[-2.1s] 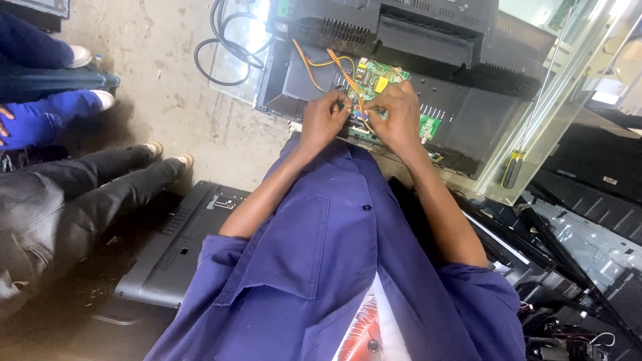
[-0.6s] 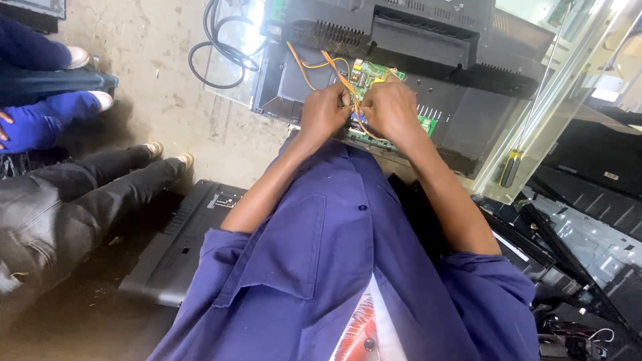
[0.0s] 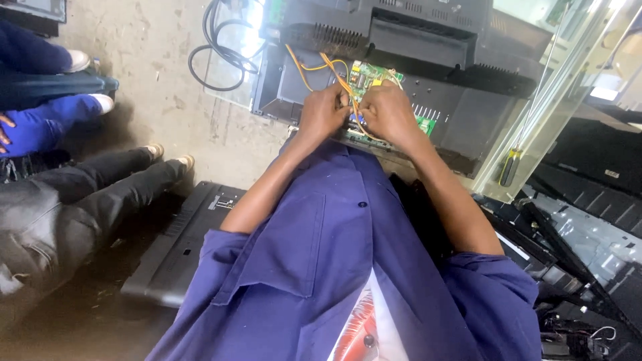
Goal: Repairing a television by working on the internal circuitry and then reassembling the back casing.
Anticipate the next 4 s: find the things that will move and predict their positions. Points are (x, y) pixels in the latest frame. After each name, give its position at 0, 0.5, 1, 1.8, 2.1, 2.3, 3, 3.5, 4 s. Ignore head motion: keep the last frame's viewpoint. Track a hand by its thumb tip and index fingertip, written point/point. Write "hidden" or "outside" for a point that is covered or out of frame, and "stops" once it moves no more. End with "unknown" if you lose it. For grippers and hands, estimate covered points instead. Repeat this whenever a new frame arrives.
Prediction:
orange wire bundle: (348, 90) (346, 91) (346, 89) (361, 116) (369, 120) (370, 117) (370, 112) (363, 108) (361, 106)
left hand: (349, 111)/(342, 108) (348, 112)/(340, 106) (349, 111)/(340, 105) (352, 115)/(351, 110) (356, 121)/(353, 116) (357, 124)/(352, 118) (360, 119)/(351, 116) (360, 120)/(350, 115) (347, 125)/(339, 120)
right hand: (362, 115)/(364, 115) (362, 113)/(366, 116) (363, 113)/(364, 113) (395, 130)/(403, 126) (406, 119)/(405, 120) (406, 105)/(405, 104) (401, 119)/(402, 113) (377, 113)/(382, 117) (381, 114)/(384, 116)

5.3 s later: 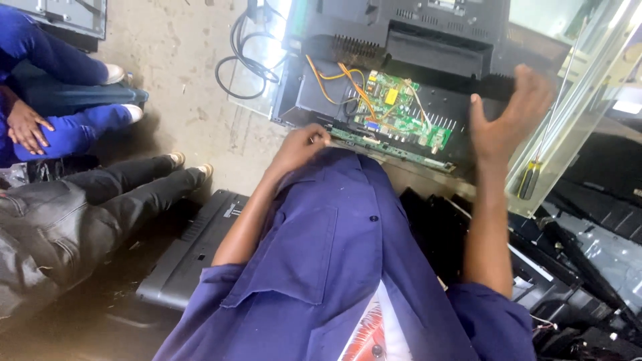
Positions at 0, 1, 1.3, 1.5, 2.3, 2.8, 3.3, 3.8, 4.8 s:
black TV back cover: (426, 38) (426, 33) (441, 49) (438, 62) (444, 74) (438, 76) (440, 67) (420, 70) (420, 66)
black power cord with plug: (246, 54) (260, 48) (210, 72) (209, 89) (229, 84) (227, 91) (245, 83) (249, 82) (264, 61)
left hand: (326, 142)/(327, 141) (244, 47)/(245, 50) (215, 62)/(221, 65) (205, 81)/(214, 88) (225, 85)/(215, 55) (288, 68)/(290, 63) (291, 39)/(297, 44) (327, 49)/(326, 52) (353, 65)/(348, 69)
right hand: (477, 95)/(512, 72) (485, 106)/(514, 80) (487, 132)/(520, 113) (487, 143)/(520, 128) (475, 160)/(514, 148) (472, 162)/(507, 151) (472, 159)/(507, 148) (468, 154)/(496, 144) (462, 154)/(492, 140)

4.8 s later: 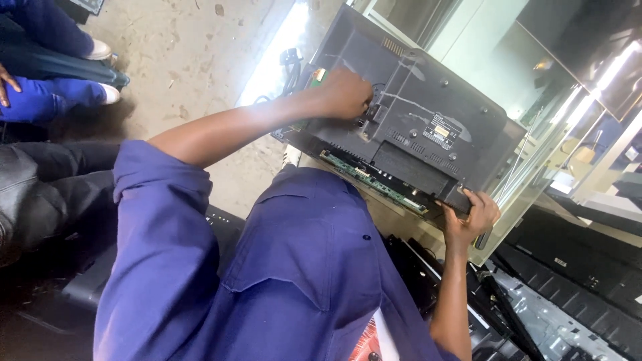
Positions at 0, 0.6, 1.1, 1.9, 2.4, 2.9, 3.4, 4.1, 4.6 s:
black TV back cover: (419, 118) (420, 119) (419, 117) (420, 117) (419, 115) (419, 117) (419, 118) (412, 115) (406, 124)
left hand: (362, 104)/(356, 106) (367, 114)/(359, 111) (365, 115)/(361, 116) (365, 108)/(360, 106) (368, 107)/(360, 106) (381, 123)/(361, 114) (379, 123)/(365, 111) (284, 111)/(287, 111) (264, 133)/(258, 103)
right hand: (440, 199)/(466, 192) (441, 202)/(467, 193) (439, 200)/(464, 192) (441, 196)/(465, 192) (441, 195)/(462, 192) (443, 195)/(461, 193) (447, 195)/(460, 194) (435, 199)/(462, 191) (422, 210)/(448, 201)

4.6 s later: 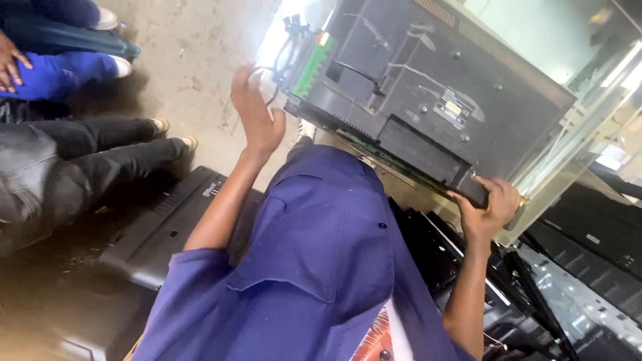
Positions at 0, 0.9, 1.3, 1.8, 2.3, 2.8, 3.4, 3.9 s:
black power cord with plug: (284, 55) (271, 69) (282, 57) (283, 34) (313, 9) (316, 13) (323, 12) (331, 5)
left hand: (276, 108)/(267, 74) (271, 66)/(266, 61) (295, 67)/(293, 68) (289, 48)/(289, 49) (305, 11)/(303, 29) (312, 18)/(297, 33) (321, 18)/(314, 25) (319, 13)/(316, 13)

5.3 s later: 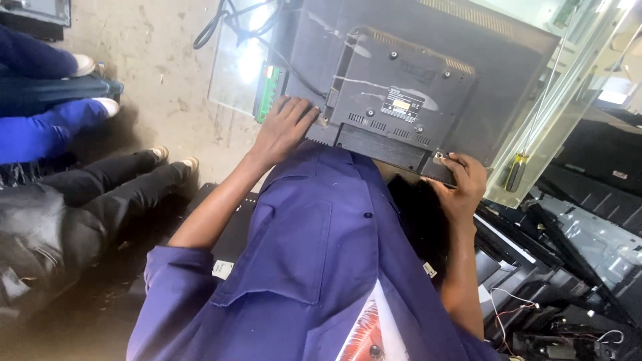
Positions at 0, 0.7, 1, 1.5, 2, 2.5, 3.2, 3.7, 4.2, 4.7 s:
black TV back cover: (401, 80) (401, 84) (398, 86) (385, 116) (375, 153) (378, 155) (384, 145) stops
left hand: (303, 129)/(317, 109) (302, 129)/(318, 109) (302, 125)/(315, 108) (302, 139)/(310, 108) (305, 134)/(295, 124) (306, 145)/(312, 124) (306, 145)/(311, 118) (311, 148)/(312, 126) stops
right hand: (423, 173)/(444, 159) (422, 177)/(440, 162) (419, 175)/(438, 160) (419, 181)/(443, 161) (417, 189)/(442, 171) (420, 189)/(449, 172) (427, 193)/(451, 171) (431, 194)/(452, 171) (432, 191)/(457, 172) (429, 197)/(454, 179)

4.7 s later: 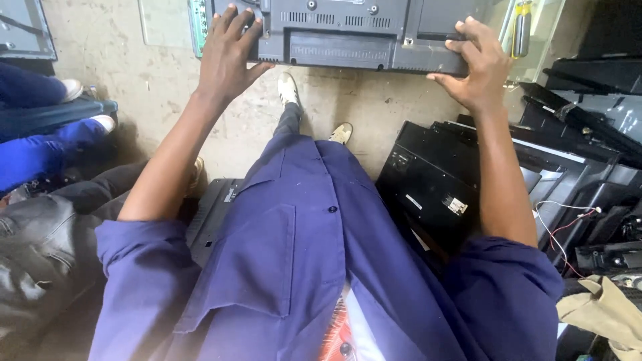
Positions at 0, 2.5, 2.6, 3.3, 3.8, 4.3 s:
black TV back cover: (346, 30) (339, 1) outside outside outside (342, 1)
left hand: (275, 66)/(260, 23) (319, 52)/(311, 62) (318, 53)/(309, 59) (313, 53)/(307, 50) (314, 49)/(300, 57) (311, 47)/(300, 52)
right hand: (423, 76)/(449, 44) (348, 46)/outside (348, 48)/outside (336, 47)/outside (383, 88)/(416, 45) (394, 84)/(418, 53)

